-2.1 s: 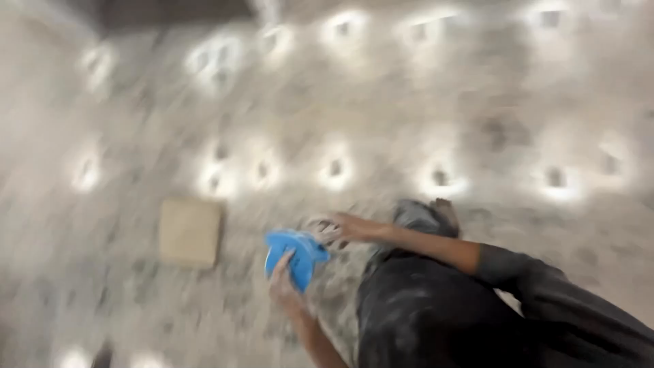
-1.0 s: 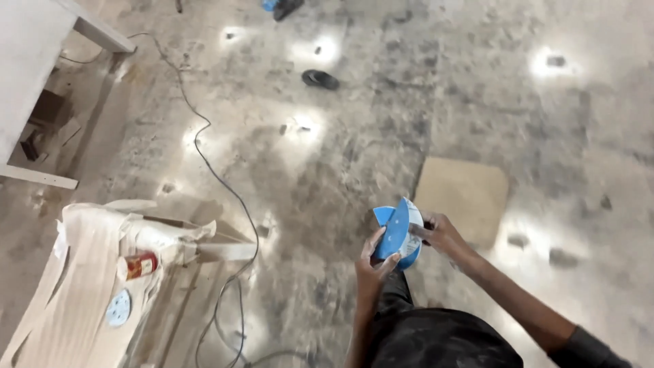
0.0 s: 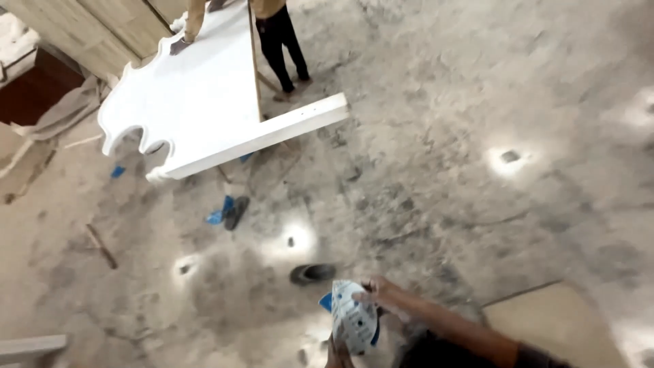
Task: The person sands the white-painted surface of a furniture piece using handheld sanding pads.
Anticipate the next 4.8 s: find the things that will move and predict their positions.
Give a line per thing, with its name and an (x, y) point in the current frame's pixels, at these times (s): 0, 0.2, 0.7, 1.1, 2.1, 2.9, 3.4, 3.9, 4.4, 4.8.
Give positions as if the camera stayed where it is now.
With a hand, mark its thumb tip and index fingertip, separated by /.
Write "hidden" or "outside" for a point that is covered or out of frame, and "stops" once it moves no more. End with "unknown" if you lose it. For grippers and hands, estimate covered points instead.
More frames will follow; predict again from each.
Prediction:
folded blue sanding disc: (354, 315) (308, 274) (252, 190) (202, 167) (185, 146) (194, 131) stops
creased blue sanding disc: (333, 305) (285, 258) (247, 188) (229, 154) (185, 112) (170, 102) (179, 118) (160, 118) (155, 116) (157, 110)
right hand: (354, 292)/(354, 292) (305, 250)/(303, 248) (238, 151)/(226, 172) (223, 144)/(224, 152) (177, 107)/(183, 115) (164, 94)/(175, 99) (182, 112)/(187, 112) (170, 113)/(158, 114) (163, 113)/(153, 114) (155, 104)/(159, 103)

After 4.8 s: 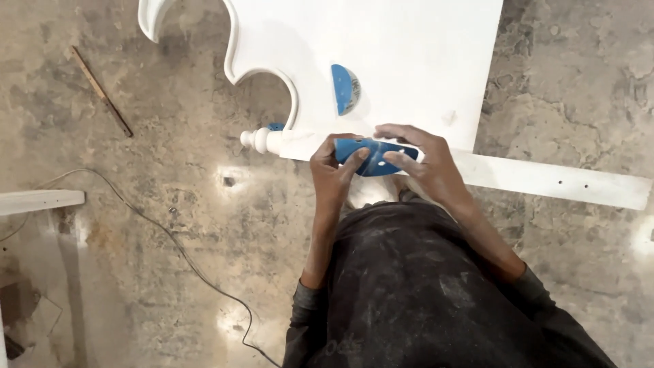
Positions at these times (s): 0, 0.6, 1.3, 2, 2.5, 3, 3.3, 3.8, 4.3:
creased blue sanding disc: (375, 156) (382, 151) (353, 164) (347, 198) (357, 177) (317, 174) (337, 159) (342, 158) (327, 175)
left hand: (363, 149)/(357, 138) (382, 134)/(377, 138) (344, 140)/(346, 137) unknown
right hand: (385, 154)/(381, 132) (394, 141)/(393, 138) (363, 159)/(365, 157) (368, 202)/(362, 198) (387, 187)/(370, 175) (369, 191)/(357, 179) (364, 167)/(358, 161) (371, 147)/(365, 122) (353, 150)/(348, 143)

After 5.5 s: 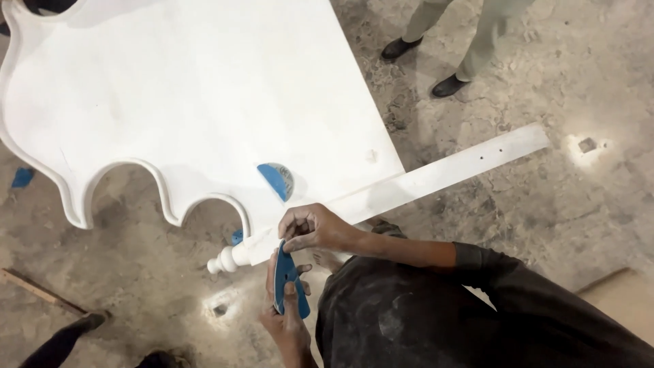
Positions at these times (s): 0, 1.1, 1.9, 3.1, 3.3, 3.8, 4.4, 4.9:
creased blue sanding disc: (288, 280) (251, 324) (260, 315) (248, 256) (243, 249) (246, 259) (240, 250) (242, 248)
left hand: (289, 276)/(274, 254) (254, 324)/(254, 299) (265, 313)/(262, 290) (263, 261)/(245, 249) (258, 248)/(244, 242) (256, 271)/(238, 253) (253, 262)/(232, 245) (252, 255)/(233, 243)
right hand: (285, 251)/(282, 242) (256, 299)/(255, 291) (265, 289)/(264, 283) (248, 212)/(245, 198) stops

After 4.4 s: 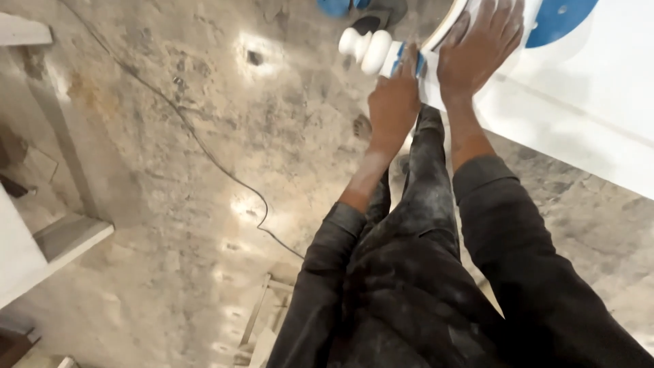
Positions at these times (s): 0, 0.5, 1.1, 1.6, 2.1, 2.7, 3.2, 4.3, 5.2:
creased blue sanding disc: (408, 61) (421, 66) (412, 83) (402, 87) (408, 84) (414, 66) (400, 92) (429, 66) (429, 89)
left hand: (405, 91)/(408, 47) (422, 88)/(417, 47) (415, 98)/(409, 59) (409, 103)/(404, 66) (410, 104)/(407, 69) (418, 80)/(404, 54) (408, 102)/(392, 74) (434, 91)/(432, 57) (414, 87)/(416, 74)
right hand: (467, 14)/outside (472, 12)/outside (468, 14)/outside (473, 20)/outside (481, 18)/outside (491, 10)/outside (470, 16)/outside (485, 24)/outside (490, 22)/outside

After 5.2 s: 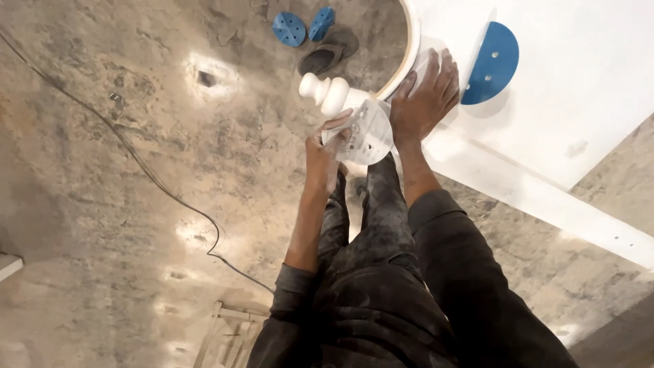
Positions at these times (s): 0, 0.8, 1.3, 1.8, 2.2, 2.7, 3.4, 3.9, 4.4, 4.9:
creased blue sanding disc: (362, 133) (370, 138) (372, 151) (413, 150) (408, 164) (375, 143) (379, 119) (371, 135) (362, 125) (363, 121)
left hand: (348, 130)/(349, 118) (357, 131)/(349, 142) (367, 147)/(367, 128) (415, 170)/(417, 136) (399, 192)/(418, 147) (362, 170)/(375, 131) (385, 131)/(376, 100) (374, 152)/(363, 116) (365, 146)/(360, 111) (363, 140)/(360, 106)

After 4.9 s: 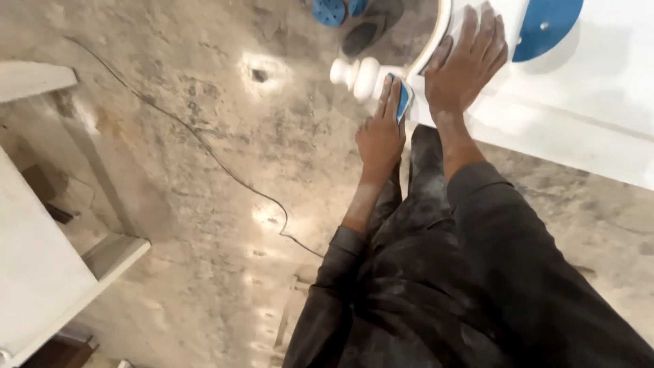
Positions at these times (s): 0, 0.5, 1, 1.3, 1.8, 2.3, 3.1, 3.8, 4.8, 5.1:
creased blue sanding disc: (399, 98) (398, 87) (396, 89) (403, 70) (375, 106) (400, 72) (388, 76) (382, 80) (378, 87) hidden
left hand: (400, 117)/(394, 82) (404, 90)/(398, 78) (406, 96)/(395, 75) (405, 79)/(394, 63) (380, 97)/(375, 90) (386, 87)/(412, 55) (390, 101)/(407, 62) (387, 99)/(407, 62) (383, 109)/(406, 76) (387, 66)/(387, 60)

